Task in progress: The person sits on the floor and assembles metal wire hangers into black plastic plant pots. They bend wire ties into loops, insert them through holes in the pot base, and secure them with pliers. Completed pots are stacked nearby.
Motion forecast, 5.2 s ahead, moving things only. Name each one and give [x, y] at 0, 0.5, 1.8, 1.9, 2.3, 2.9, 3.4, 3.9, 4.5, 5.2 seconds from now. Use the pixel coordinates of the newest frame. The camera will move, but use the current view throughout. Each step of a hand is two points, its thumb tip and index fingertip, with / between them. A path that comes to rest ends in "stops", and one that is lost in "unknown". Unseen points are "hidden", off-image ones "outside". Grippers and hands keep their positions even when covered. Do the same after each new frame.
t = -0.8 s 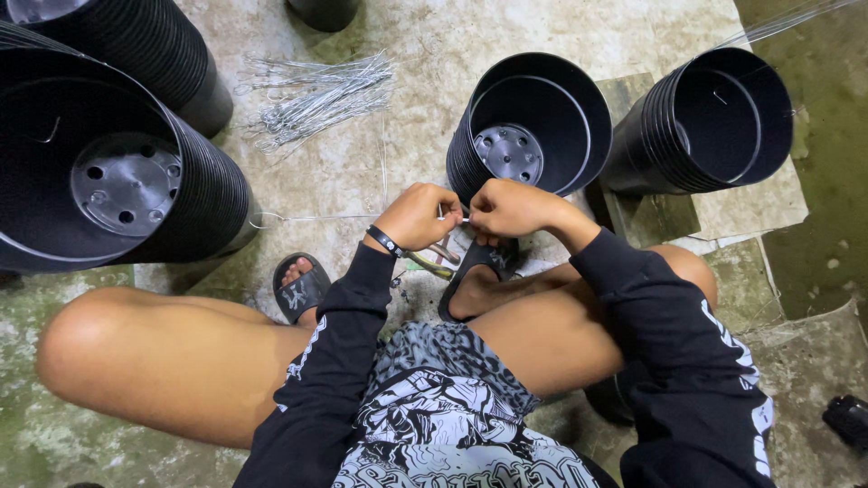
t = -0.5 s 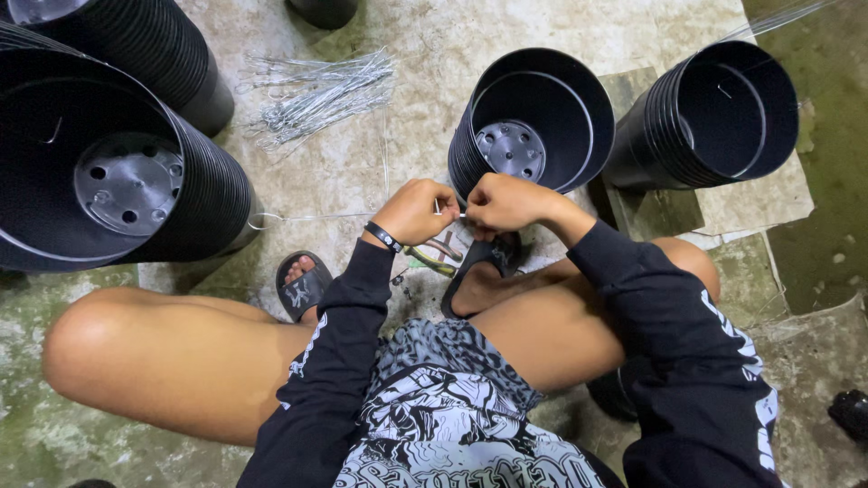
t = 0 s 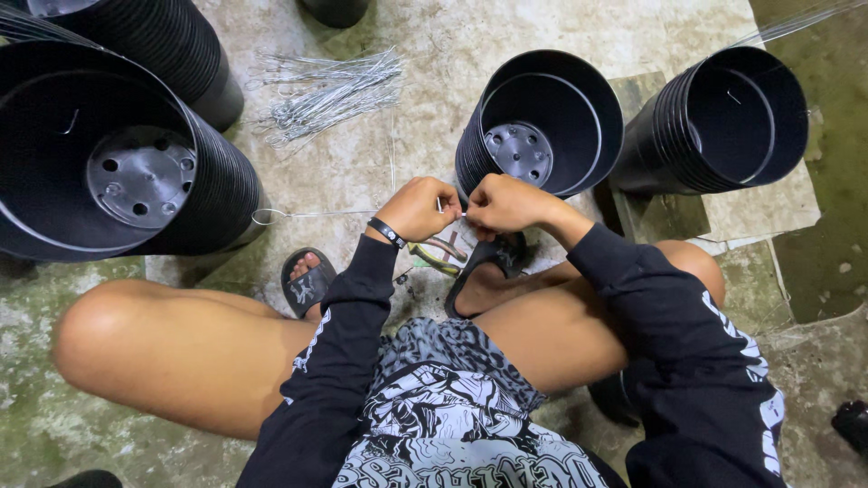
thin metal wire hanger with hook: [364, 211] [360, 214] [394, 216] [391, 208] [358, 154] [355, 146] [364, 152] [358, 149] [369, 159] [362, 158]
left hand: [455, 210]/[454, 210] [444, 215]/[441, 215] [384, 215]/[382, 219] [357, 190]/[353, 191] [332, 127]/[324, 111] [345, 138]/[345, 128] [358, 151]/[358, 140] [354, 150]/[354, 140] [362, 161]/[362, 146] [362, 157]/[363, 156]
right hand: [472, 214]/[479, 229] [453, 220]/[461, 223] [415, 219]/[423, 218] [411, 214]/[419, 218] [384, 194]/[389, 212] [371, 168]/[368, 157] [369, 171]/[373, 172] [389, 156]/[392, 160] [376, 176]/[378, 179] [378, 173]/[376, 181]

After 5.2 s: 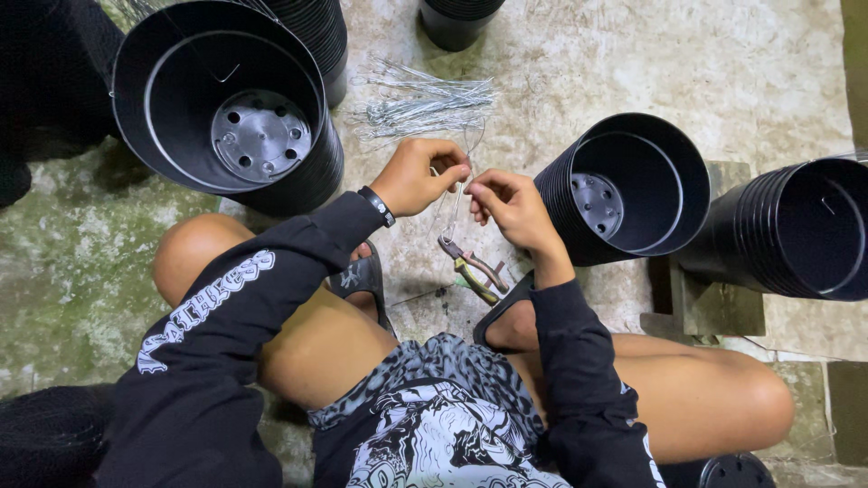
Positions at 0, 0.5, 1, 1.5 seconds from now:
thin metal wire hanger with hook: [462, 174] [459, 173] [398, 109] [392, 104]
left hand: [465, 172]/[465, 172] [468, 161]/[463, 164] [402, 53]/[400, 64] [391, 40]/[388, 55]
right hand: [473, 190]/[468, 197] [474, 195]/[467, 199] [505, 227]/[494, 224] [499, 212]/[503, 208]

